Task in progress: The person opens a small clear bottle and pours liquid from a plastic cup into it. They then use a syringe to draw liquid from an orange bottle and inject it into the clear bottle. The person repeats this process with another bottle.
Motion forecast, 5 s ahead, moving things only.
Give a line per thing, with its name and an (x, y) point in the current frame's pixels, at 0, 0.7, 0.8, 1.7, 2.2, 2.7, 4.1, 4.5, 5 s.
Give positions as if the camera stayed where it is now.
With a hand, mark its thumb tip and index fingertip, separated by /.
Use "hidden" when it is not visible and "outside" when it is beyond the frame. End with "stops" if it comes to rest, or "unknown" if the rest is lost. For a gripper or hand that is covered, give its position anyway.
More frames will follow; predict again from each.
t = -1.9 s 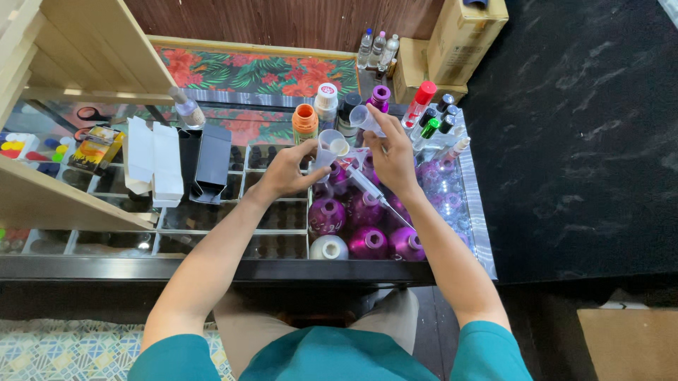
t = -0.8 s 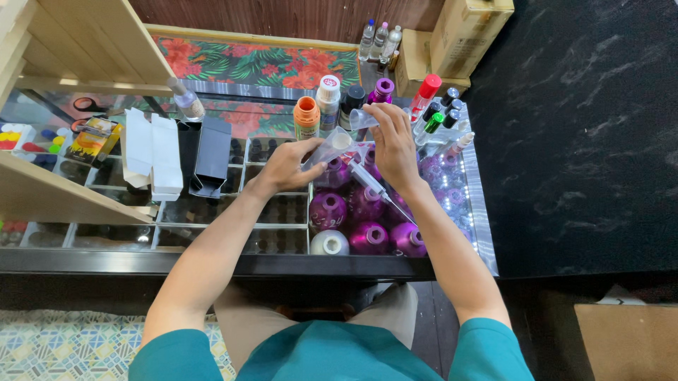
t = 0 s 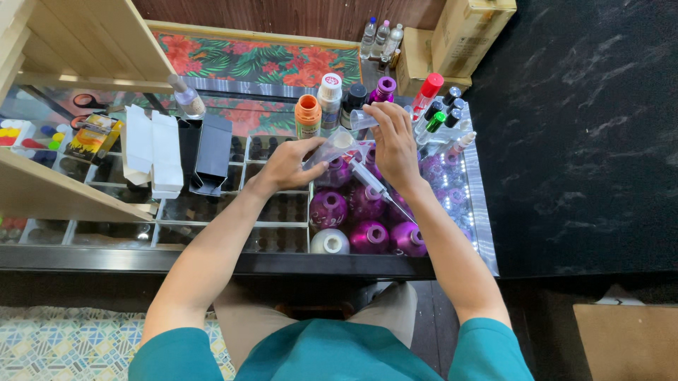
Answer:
small clear plastic measuring cup: (366, 120) (366, 119) (366, 120) (366, 120) (366, 120) (364, 121) (360, 128) (391, 108) (403, 111)
right hand: (375, 124)/(366, 106) (376, 124)/(366, 106) (375, 123)/(366, 106) (376, 123)/(366, 105) (376, 123)/(366, 106) (376, 125)/(364, 107) (366, 131)/(349, 122) (383, 113)/(400, 90) (398, 120)/(418, 90)

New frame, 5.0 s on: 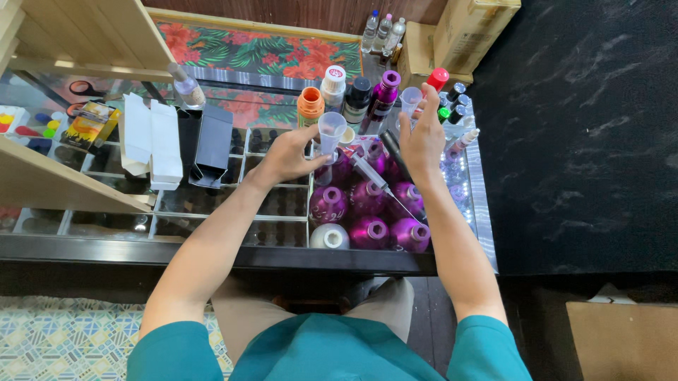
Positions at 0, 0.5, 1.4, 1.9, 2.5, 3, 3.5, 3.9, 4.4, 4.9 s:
large clear plastic measuring cup: (329, 137) (330, 135) (327, 129) (337, 122) (342, 115) stops
syringe with long needle: (369, 170) (369, 170) (369, 170) (369, 170) (365, 167) (362, 164) (373, 146) (383, 131) (396, 121) (418, 109)
orange bottle: (309, 108) (309, 108) (309, 108) (309, 108) (309, 108) (310, 110) (310, 111) (306, 122) (329, 162) (332, 162)
white bottle cap: (346, 134) (346, 134) (345, 133) (367, 130) stops
left hand: (332, 158)/(327, 134) (328, 159)/(326, 143) (322, 153)/(316, 147) (327, 156)/(328, 146) (322, 139)/(292, 116) (320, 132)/(302, 101) (321, 132)/(304, 97) (319, 139)/(312, 106) (337, 178)/(343, 146) (336, 180)/(345, 146)
right hand: (403, 115)/(424, 84) (399, 119)/(421, 86) (349, 155)/(349, 142) (359, 147)/(373, 132) (350, 179)/(365, 159) (356, 172)/(364, 157) (364, 149)/(365, 147) (387, 121)/(376, 109) (415, 103)/(400, 97) (449, 102)/(439, 87)

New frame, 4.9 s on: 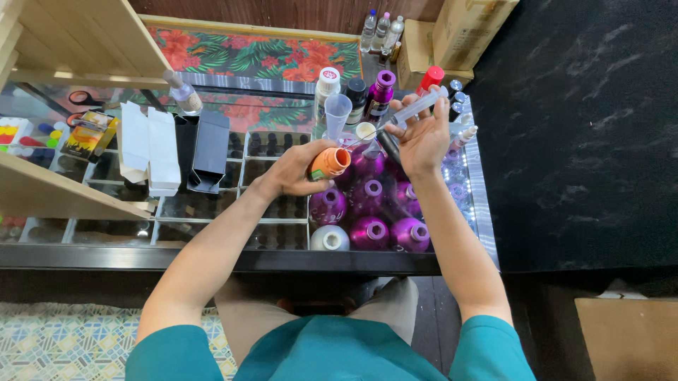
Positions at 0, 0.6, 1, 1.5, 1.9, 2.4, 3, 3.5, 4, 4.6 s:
syringe with long needle: (413, 109) (395, 121) (389, 128) (390, 132) (393, 132) (393, 136) (395, 130) (398, 120) (413, 117) (404, 121)
orange bottle: (328, 164) (333, 163) (334, 162) (335, 164) (335, 163) (333, 163) (333, 163) (326, 156) (317, 148) (294, 118)
left hand: (333, 183)/(341, 148) (339, 181)/(342, 147) (341, 182)/(344, 147) (340, 182)/(344, 148) (340, 182)/(343, 147) (339, 182)/(343, 146) (339, 182)/(341, 147) (334, 176)/(332, 137) (328, 166)/(320, 129) (311, 125)/(290, 97)
right hand: (444, 101)/(434, 86) (420, 106)/(400, 100) (415, 112)/(390, 114) (421, 115)/(389, 121) (429, 116)/(390, 128) (439, 118)/(391, 131) (439, 117)/(392, 122) (408, 117)/(401, 112) (432, 114)/(421, 108) (411, 110)/(396, 105)

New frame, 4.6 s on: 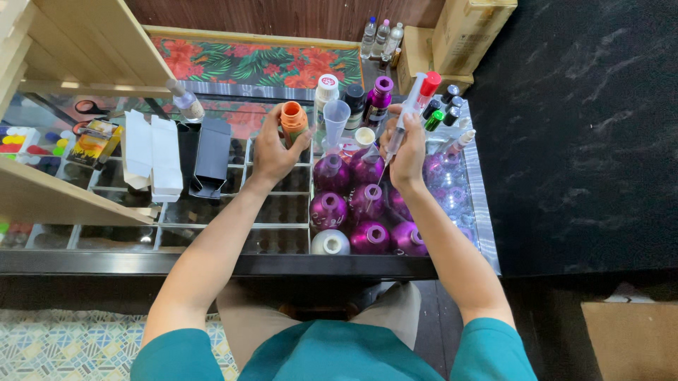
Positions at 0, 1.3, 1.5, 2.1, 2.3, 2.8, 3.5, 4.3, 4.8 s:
small clear plastic measuring cup: (405, 112) (405, 112) (405, 112) (405, 112) (405, 112) (405, 115) (342, 165) (323, 154) (321, 153)
syringe with long needle: (402, 125) (369, 130) (364, 133) (361, 132) (375, 117) (389, 116) (335, 161) (398, 116) (401, 116)
left hand: (310, 131)/(289, 103) (322, 145)/(319, 123) (326, 152)/(323, 121) (323, 148)/(322, 128) (323, 150)/(319, 149) (332, 161)/(332, 152) (333, 167)/(320, 160) (325, 168)/(321, 157) (321, 168)/(311, 162)
right hand: (408, 114)/(393, 110) (369, 129)/(355, 129) (363, 132)/(349, 132) (361, 133)/(346, 132) (373, 127)/(369, 121) (386, 127)/(394, 119) (336, 172)/(332, 157) (401, 111)/(436, 103) (415, 106)/(447, 97)

